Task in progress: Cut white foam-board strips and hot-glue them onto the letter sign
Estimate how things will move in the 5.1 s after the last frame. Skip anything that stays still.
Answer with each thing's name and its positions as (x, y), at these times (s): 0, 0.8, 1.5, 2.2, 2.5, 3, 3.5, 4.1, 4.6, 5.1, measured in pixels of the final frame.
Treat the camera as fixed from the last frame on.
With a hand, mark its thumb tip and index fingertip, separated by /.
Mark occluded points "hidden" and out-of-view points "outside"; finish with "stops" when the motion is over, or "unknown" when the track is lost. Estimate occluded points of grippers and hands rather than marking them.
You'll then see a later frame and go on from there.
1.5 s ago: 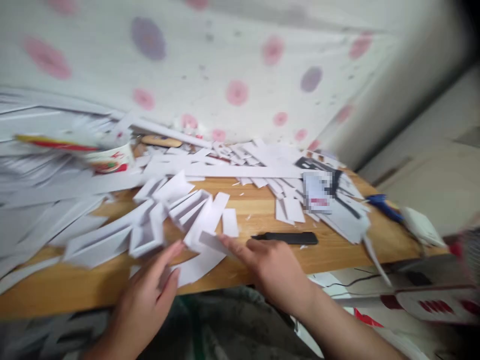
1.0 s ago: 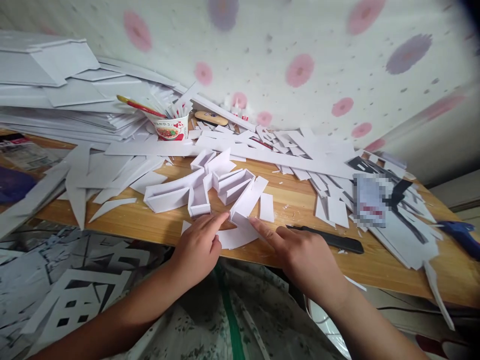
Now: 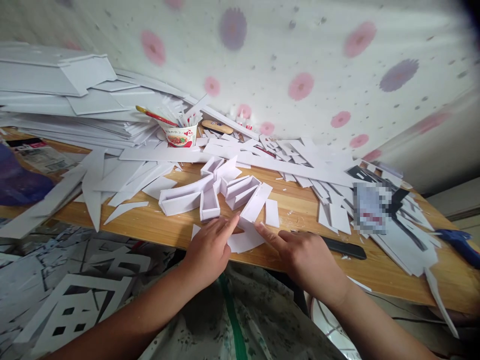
black utility knife: (339, 247) (339, 247) (339, 247) (339, 247) (339, 247) (319, 236) outside (313, 280) (294, 281) (283, 257)
long white foam-board strip: (251, 227) (251, 227) (251, 225) (255, 227) (270, 232) (298, 252) (300, 255) (264, 232) (260, 231) (255, 228)
left hand: (222, 238)/(241, 213) (222, 239)/(239, 213) (221, 237)/(239, 209) (227, 235)/(251, 215) stops
right hand: (287, 246)/(257, 223) (283, 245)/(257, 222) (284, 244)/(256, 221) (280, 243)/(258, 220) (289, 244)/(278, 225) (330, 243)/(314, 227) (444, 237)/(409, 209) (273, 272)/(270, 254) (254, 278)/(257, 258) (251, 252)/(258, 242)

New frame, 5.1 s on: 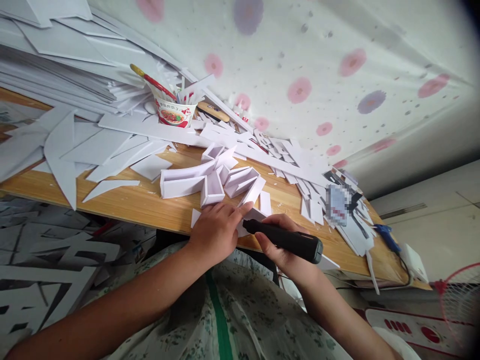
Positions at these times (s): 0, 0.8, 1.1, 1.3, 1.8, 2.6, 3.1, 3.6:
black utility knife: (287, 239) (284, 234) (281, 239) (280, 242) (284, 240) (293, 242) (316, 261) (316, 258)
long white foam-board strip: (258, 215) (257, 214) (257, 214) (257, 214) (255, 212) (266, 225) (272, 244) (270, 251)
left hand: (229, 227)/(251, 204) (230, 226)/(251, 205) (230, 227)/(251, 205) (230, 227)/(251, 205) (229, 225)/(252, 204) (244, 222)/(263, 198) (298, 216)/(273, 235) (308, 217)/(275, 241)
right hand: (257, 235)/(263, 227) (255, 231)/(262, 225) (253, 236)/(259, 227) (253, 238)/(258, 230) (256, 239)/(259, 229) (295, 238)/(285, 225) (317, 247)/(310, 242) (310, 251)/(308, 245)

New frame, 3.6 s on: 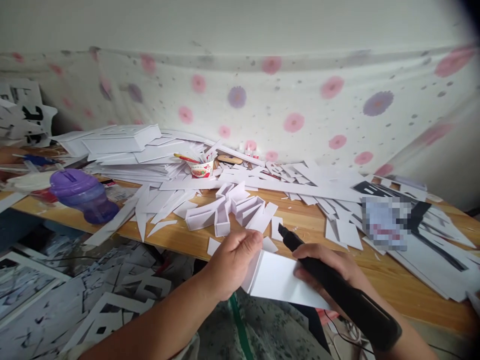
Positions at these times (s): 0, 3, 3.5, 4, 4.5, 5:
black utility knife: (337, 288) (298, 210) stops
blue hot glue gun: hidden outside outside (424, 287) (312, 280) (307, 282)
long white foam-board strip: (283, 279) (325, 226) stops
short white foam-board piece: hidden hidden hidden (267, 245) (242, 254) (242, 255)
right hand: (299, 268)/(297, 262) outside outside (405, 305)/(368, 281) (293, 297)/(289, 305) (287, 298)/(292, 319)

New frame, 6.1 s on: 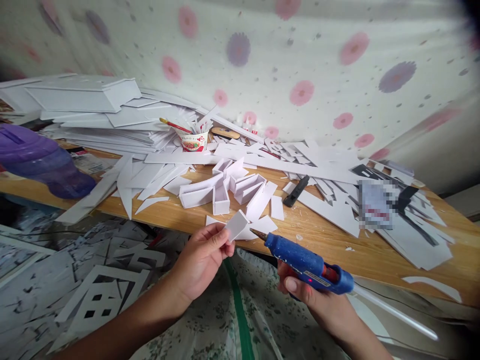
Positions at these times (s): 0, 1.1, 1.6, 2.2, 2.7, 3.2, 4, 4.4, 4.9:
blue hot glue gun: (306, 265) (281, 279) (289, 276) (300, 272) (354, 238) (361, 239) stops
short white foam-board piece: (235, 226) (233, 223) (233, 225) (234, 230) (238, 218) (266, 210) (258, 213) stops
left hand: (230, 231)/(227, 235) (225, 229)/(219, 242) (225, 231)/(218, 246) (228, 233)/(217, 251) (227, 216)/(227, 217) (262, 204)/(259, 206) (254, 202)/(252, 211) (256, 205)/(254, 211) (253, 204)/(249, 209)
right hand: (283, 282)/(284, 284) (268, 282)/(274, 286) (271, 277)/(278, 284) (280, 268)/(285, 280) (325, 240)/(325, 241) (336, 241)/(336, 246) (331, 241)/(331, 244) stops

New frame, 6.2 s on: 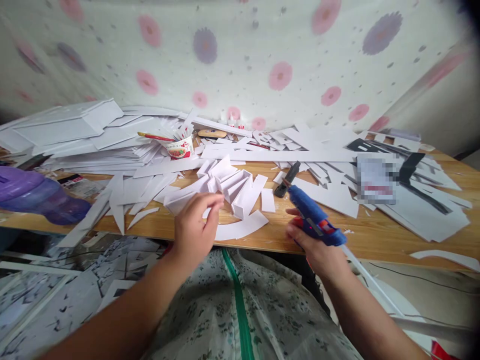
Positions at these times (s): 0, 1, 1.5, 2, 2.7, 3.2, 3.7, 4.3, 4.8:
blue hot glue gun: hidden (259, 201) (259, 200) (259, 200) (260, 199) (258, 200) (247, 202) (247, 202) (260, 203)
left hand: (218, 203)/(224, 196) (225, 221)/(233, 207) (222, 223)/(234, 206) (220, 225)/(234, 207) stops

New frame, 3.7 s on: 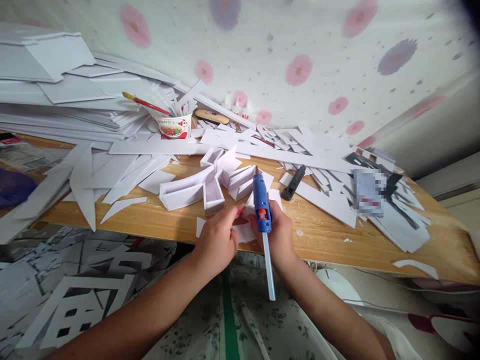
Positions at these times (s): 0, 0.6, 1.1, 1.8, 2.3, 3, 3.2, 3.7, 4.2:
blue hot glue gun: (261, 203) (260, 203) (279, 207) (276, 206) (290, 207) (321, 210) (321, 211) (296, 203) (263, 197)
left hand: (227, 231)/(246, 210) (227, 231)/(246, 208) (227, 229)/(246, 206) (226, 231)/(247, 208) (233, 227)/(246, 206) (250, 215)/(243, 202) (249, 215)/(244, 201) (246, 214)/(250, 203) (244, 208)/(248, 211)
right hand: (254, 217)/(257, 215) (252, 218)/(255, 214) (254, 212)/(258, 208) (254, 212)/(256, 210) (264, 212)/(265, 208) (299, 215)/(298, 209) (300, 215)/(297, 209) (279, 218)/(281, 207) (256, 216)/(259, 208)

